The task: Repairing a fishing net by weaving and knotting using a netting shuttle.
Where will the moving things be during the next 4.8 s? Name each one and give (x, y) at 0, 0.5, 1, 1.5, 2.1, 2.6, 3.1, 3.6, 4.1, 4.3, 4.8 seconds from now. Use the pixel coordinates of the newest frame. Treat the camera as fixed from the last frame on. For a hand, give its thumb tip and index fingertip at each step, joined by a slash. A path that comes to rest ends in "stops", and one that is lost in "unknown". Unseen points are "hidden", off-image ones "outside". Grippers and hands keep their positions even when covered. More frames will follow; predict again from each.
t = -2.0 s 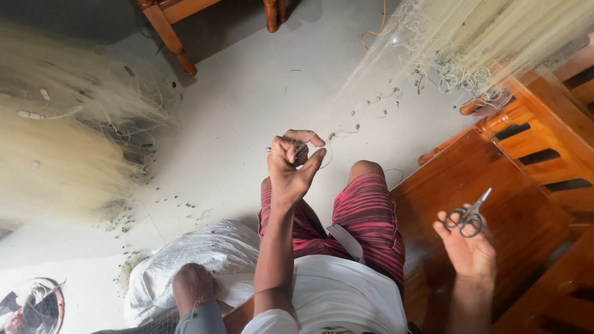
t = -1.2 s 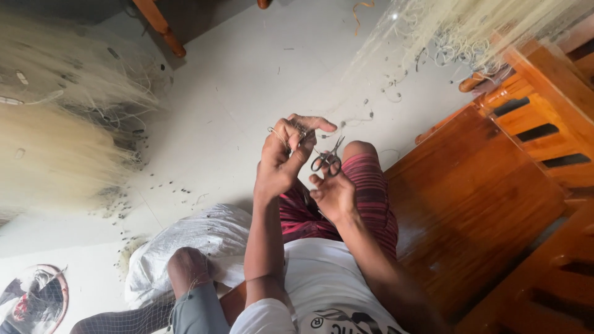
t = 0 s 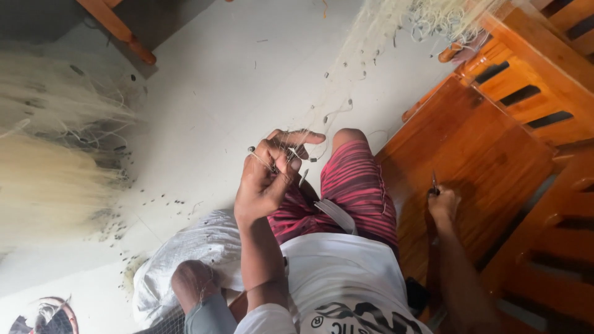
black-handled scissors: (434, 187) (440, 200) (440, 200) (440, 200) (437, 190) (436, 186) (374, 147) (289, 156) (303, 155) (302, 155) (288, 156)
slim grey netting shuttle: (304, 176) (302, 180) (315, 186) (280, 164) (250, 170) (261, 171) (257, 178) (266, 182) stops
pale nylon fishing net with sinkers: (336, 83) (322, 74) (299, 66) (302, 69) (280, 78) (278, 81) (277, 84) (284, 93) (286, 96) (288, 96) (287, 100)
left hand: (302, 158)/(289, 168) (289, 161)/(275, 170) (272, 164)/(260, 155) (272, 158)/(256, 151) (242, 160)/(228, 152) (260, 166)/(235, 162) (252, 175)/(233, 166) (265, 180)/(237, 168) stops
right hand: (432, 193)/(435, 187) (293, 193)/(286, 174) (316, 200)/(302, 175) (295, 185)/(299, 169) (430, 195)/(438, 189) (441, 191)/(443, 185) (378, 143)/(387, 129) (310, 153)/(308, 137) (326, 152)/(321, 137) (323, 152)/(320, 138) (312, 153)/(305, 140)

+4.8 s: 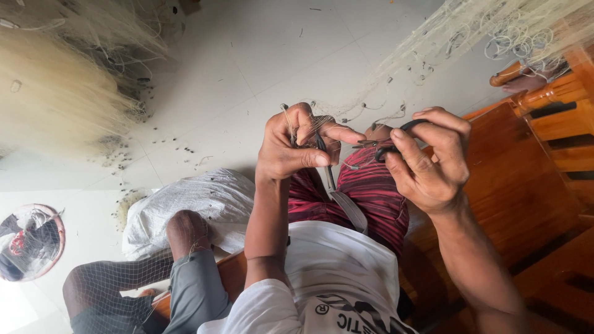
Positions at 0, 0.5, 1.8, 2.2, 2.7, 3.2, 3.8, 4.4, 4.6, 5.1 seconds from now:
black-handled scissors: (388, 142) (394, 144) (453, 256) stops
slim grey netting shuttle: (326, 161) (330, 162) (291, 115) (317, 107) (421, 207) (427, 92) (485, 185) (463, 213) (426, 207) (368, 145)
pale nylon fishing net with sinkers: (376, 79) (385, 74) outside outside outside outside outside (364, 28) outside (438, 39)
left hand: (324, 160)/(296, 139) (329, 163)/(302, 142) (290, 105)/(269, 98) (317, 104)/(292, 97) (266, 57)/(277, 71) (196, 65)/(220, 61) (200, 20)/(224, 13) (225, 43)/(243, 37) (229, 38)/(246, 33) (325, 118)/(329, 135)
right hand: (384, 144)/(386, 128) (394, 143)/(393, 129) (398, 185)/(407, 175) (322, 129)/(333, 119) (403, 208)/(405, 198) (436, 68)/(420, 62) (467, 170)/(472, 170) (444, 197)/(449, 194) (399, 193)/(402, 191) (337, 131)/(340, 130)

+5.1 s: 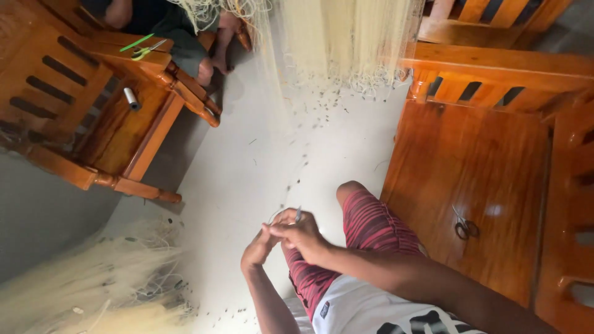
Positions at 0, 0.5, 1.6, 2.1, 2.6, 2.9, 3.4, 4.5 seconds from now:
slim grey netting shuttle: (298, 216) (302, 230) (359, 186) (396, 187) (346, 207) (312, 226) (274, 235) (286, 222)
pale nylon fishing net with sinkers: (283, 125) (252, 147) (200, 187) (229, 166) (237, 167) (298, 153) (252, 166) (263, 166)
left hand: (265, 220)/(287, 219) (229, 242)/(241, 230) (152, 292)/(164, 285) (165, 254)/(179, 250) (191, 241)/(197, 230) (277, 217)/(295, 213) (241, 232)/(245, 224) (254, 218)/(255, 217)
right hand: (269, 228)/(274, 223) (275, 234)/(269, 233) (347, 173)/(341, 170) (390, 172)/(384, 177) (324, 205)/(330, 200) (291, 220)/(300, 220) (257, 231)/(267, 230) (267, 219)/(269, 217)

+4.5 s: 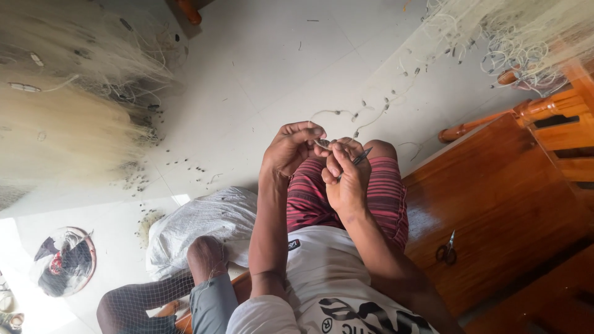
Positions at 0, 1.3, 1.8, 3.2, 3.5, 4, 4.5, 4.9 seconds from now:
slim grey netting shuttle: (355, 162) (380, 217) (436, 209) (406, 173) (414, 175) (442, 146) (446, 199) (461, 232)
pale nylon fishing net with sinkers: (381, 88) (452, 110) (396, 83) (419, 90) (443, 61) (386, 87) (382, 105) (426, 106)
left hand: (319, 131)/(319, 131) (327, 189)/(394, 166) (309, 146)/(313, 121) (332, 135)/(349, 128) (321, 126)/(339, 110) (296, 120)/(296, 122) (304, 104)/(304, 113) (315, 112)/(314, 118)
right hand: (337, 144)/(340, 144) (346, 220)/(351, 202) (423, 194)/(428, 199) (389, 163)/(404, 168) (391, 165)/(397, 163) (447, 134)/(445, 138) (432, 184)/(437, 190) (442, 226)/(450, 234)

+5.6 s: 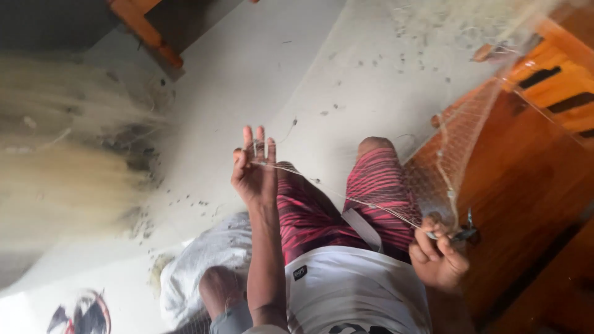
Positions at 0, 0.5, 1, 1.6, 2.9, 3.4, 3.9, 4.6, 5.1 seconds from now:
slim grey netting shuttle: (457, 236) (366, 198) (324, 203) hidden hidden hidden hidden hidden (456, 203)
pale nylon fishing net with sinkers: (362, 102) (381, 90) (375, 84) (275, 26) (321, 46) (317, 63) (346, 68) (326, 86) (354, 75)
left hand: (243, 156)/(242, 165) (288, 182)/(310, 183) (282, 194)/(314, 168) (177, 159)/(190, 148) (180, 143)/(194, 140) (207, 121)/(225, 120) (217, 113)/(232, 115) (222, 114)/(239, 116) (286, 116)/(296, 122)
right hand: (443, 245)/(438, 229) (340, 192)/(338, 190) (301, 196)/(300, 197) (446, 173)/(460, 170) (549, 176)/(555, 162) (480, 164)/(480, 163) (485, 167)/(484, 167) (478, 165)/(483, 165) (398, 168)/(397, 168)

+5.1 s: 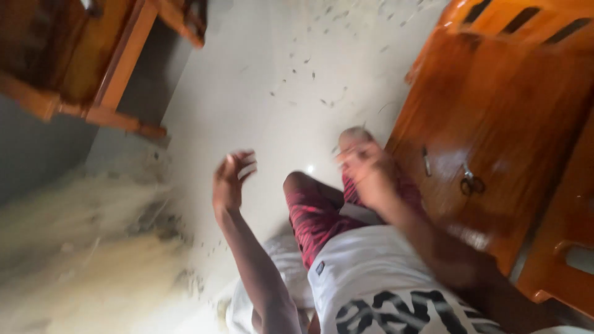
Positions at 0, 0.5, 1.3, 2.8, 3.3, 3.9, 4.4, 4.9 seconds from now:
pale nylon fishing net with sinkers: (269, 93) (249, 113) (177, 152) (289, 106) (284, 110) (239, 102) (230, 99) (272, 80)
left hand: (230, 157)/(243, 155) (214, 236)/(231, 210) (153, 263)/(155, 242) (210, 193)/(230, 181) (215, 192)/(233, 182) (195, 197)/(207, 191) (192, 198)/(201, 190) (222, 224)/(272, 185)
right hand: (351, 154)/(350, 155) (248, 248)/(240, 231) (299, 108)/(283, 113) (413, 149)/(415, 153) (407, 150)/(409, 153) (353, 171)/(357, 167) (345, 181)/(343, 176) (250, 226)/(248, 224)

